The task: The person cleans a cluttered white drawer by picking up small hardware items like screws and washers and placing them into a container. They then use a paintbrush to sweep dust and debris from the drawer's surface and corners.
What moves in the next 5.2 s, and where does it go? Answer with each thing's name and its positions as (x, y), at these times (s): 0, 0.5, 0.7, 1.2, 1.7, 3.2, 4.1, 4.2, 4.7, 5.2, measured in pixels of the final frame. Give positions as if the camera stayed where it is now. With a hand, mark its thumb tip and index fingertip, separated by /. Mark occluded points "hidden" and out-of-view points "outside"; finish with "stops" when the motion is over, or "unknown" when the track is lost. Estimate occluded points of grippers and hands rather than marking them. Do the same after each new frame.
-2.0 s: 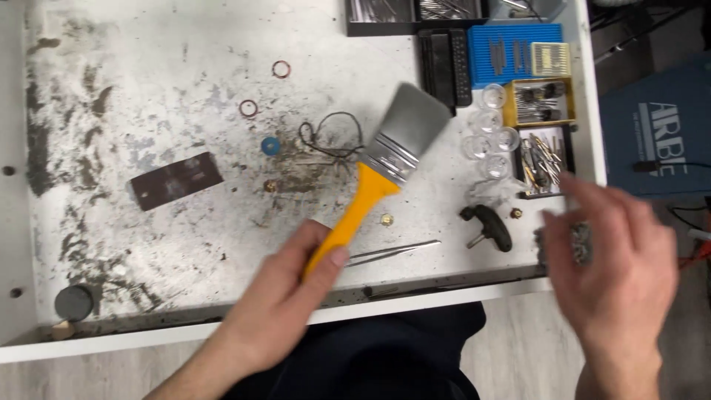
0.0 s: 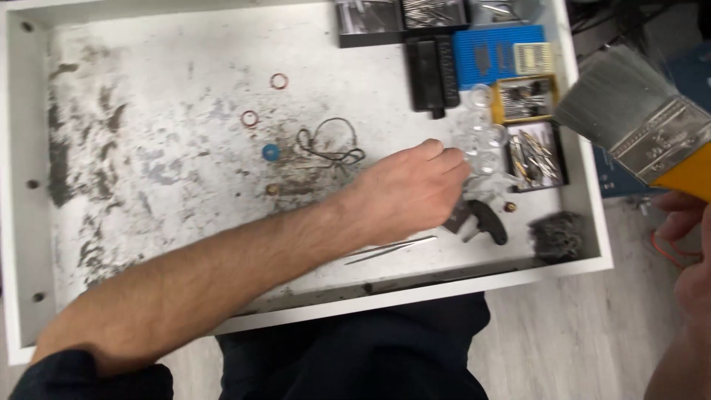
yellow-handled paintbrush: (683, 169) (679, 202) (644, 212) (543, 192) (225, 193) hidden (87, 128) (147, 94) (132, 257) (317, 160)
dark brown sandpaper strip: (457, 216) (420, 171) (422, 131) (434, 166) (434, 166) (434, 166) hidden hidden hidden hidden
left hand: (444, 184)/(432, 189) (388, 144)/(404, 134) (402, 118)/(399, 107) (370, 119)/(405, 98) (137, 300)/(141, 290) outside outside outside outside/(8, 375) outside
right hand: outside/(676, 214) outside/(709, 187) (685, 234)/(671, 195) (592, 172)/(564, 160) (223, 208)/(248, 188) unknown

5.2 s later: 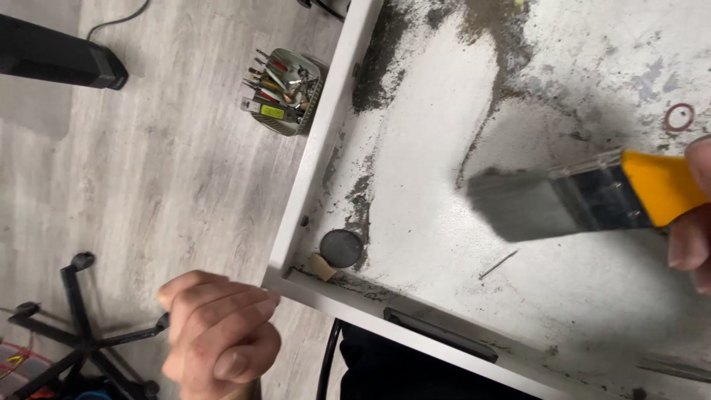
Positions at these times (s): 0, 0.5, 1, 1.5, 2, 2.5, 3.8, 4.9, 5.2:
yellow-handled paintbrush: (650, 189) (402, 246) (530, 76) (495, 261) (397, 251) (548, 178) (387, 191) (370, 194) (498, 136)
small beige wooden wedge: (321, 267) (321, 267) (321, 267) (305, 251) (278, 225) (253, 239) (244, 257) (197, 284) (195, 282)
left hand: (223, 353)/(264, 305) (209, 399)/(261, 330) (220, 361)/(257, 310) (288, 270)/(291, 272) (272, 244)/(263, 227) (252, 253)/(243, 235) (242, 267)/(238, 254) (203, 288)/(198, 278) (198, 280)/(193, 273)
right hand: (685, 161)/(645, 180) (331, 265)/(394, 268) outside/(556, 105) (517, 249)/(528, 271) (354, 265)/(399, 284) (528, 176)/(550, 196) (373, 145)/(401, 199) (332, 204)/(361, 236) (518, 84)/(520, 136)

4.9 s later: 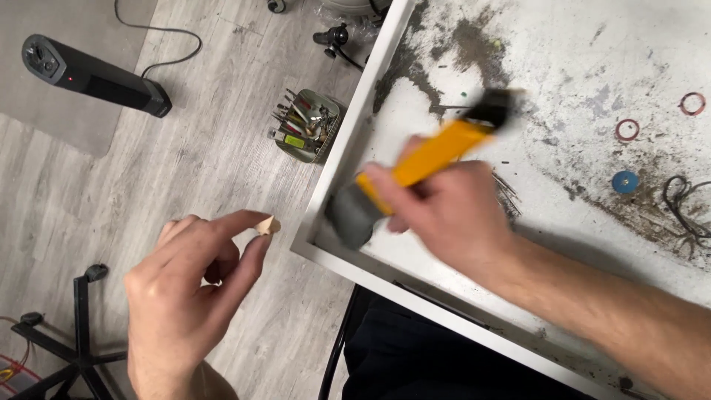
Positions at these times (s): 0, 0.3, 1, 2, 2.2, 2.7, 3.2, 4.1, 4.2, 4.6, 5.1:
yellow-handled paintbrush: (394, 181) (489, 126) (570, 79) outside outside outside outside outside outside outside outside
small beige wooden wedge: (268, 226) (267, 223) (377, 228) hidden hidden hidden hidden (427, 222) stops
bunch of thin metal drill bits: (507, 194) (507, 194) (507, 194) (507, 194) (507, 194) (514, 206) (521, 217) hidden hidden hidden hidden
left hand: (266, 236)/(266, 226) (263, 230)/(262, 222) (373, 237)/(374, 223) (461, 198)/(488, 200) (478, 195)/(481, 218) (527, 197)/(522, 207) (526, 192)/(517, 196) outside/(708, 211) outside outside outside
right hand: (366, 185)/(385, 217) (500, 90)/(504, 126) (588, 20)/(577, 63) outside outside outside outside outside outside outside outside

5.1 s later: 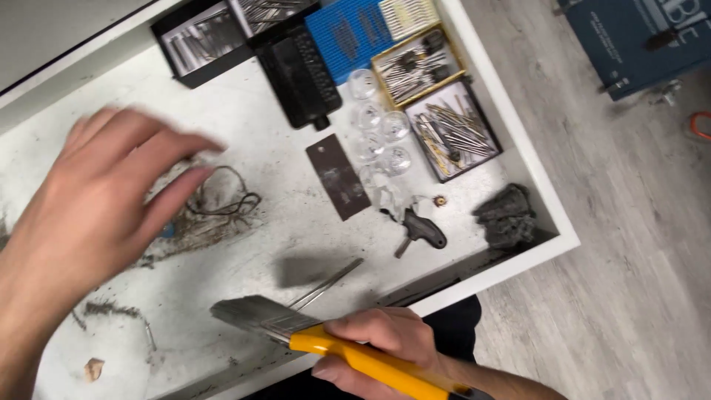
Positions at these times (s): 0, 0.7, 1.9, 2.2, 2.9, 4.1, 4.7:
yellow-handled paintbrush: (317, 341) (373, 306) (662, 249) (644, 238) (648, 222) (643, 243) (630, 245)
small round brass fitting: (440, 201) (440, 201) (440, 201) (412, 197) (321, 182) hidden hidden
crumpled whitish plastic wrapper: (391, 198) (391, 198) (391, 198) (391, 198) (391, 198) (411, 187) (418, 180)
small black cap: (386, 212) (386, 212) (386, 212) (386, 212) (386, 212) hidden (397, 185)
left hand: (215, 178)/(220, 151) (141, 341)/(121, 346) (448, 153)/(431, 156) (428, 204)/(442, 192) (318, 147)/(311, 175) (367, 183)/(363, 188) (390, 197)/(406, 181)
right hand: (319, 375)/(334, 330) (363, 351)/(338, 310) (703, 284)/(681, 245) (688, 262)/(660, 232) (676, 250)/(595, 248) (684, 271)/(645, 229) (697, 271)/(653, 235)

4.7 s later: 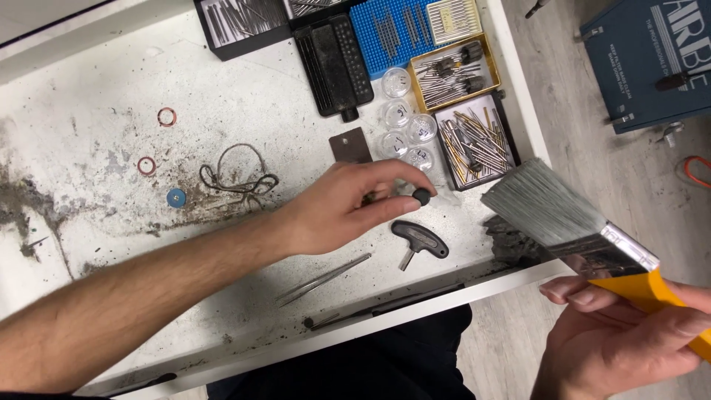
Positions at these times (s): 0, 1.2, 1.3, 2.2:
yellow-handled paintbrush: (642, 289) (566, 238) (558, 232) (607, 204)
crumpled whitish plastic wrapper: (442, 194) hidden hidden (224, 241)
left hand: (414, 207)/(430, 194) outside unknown

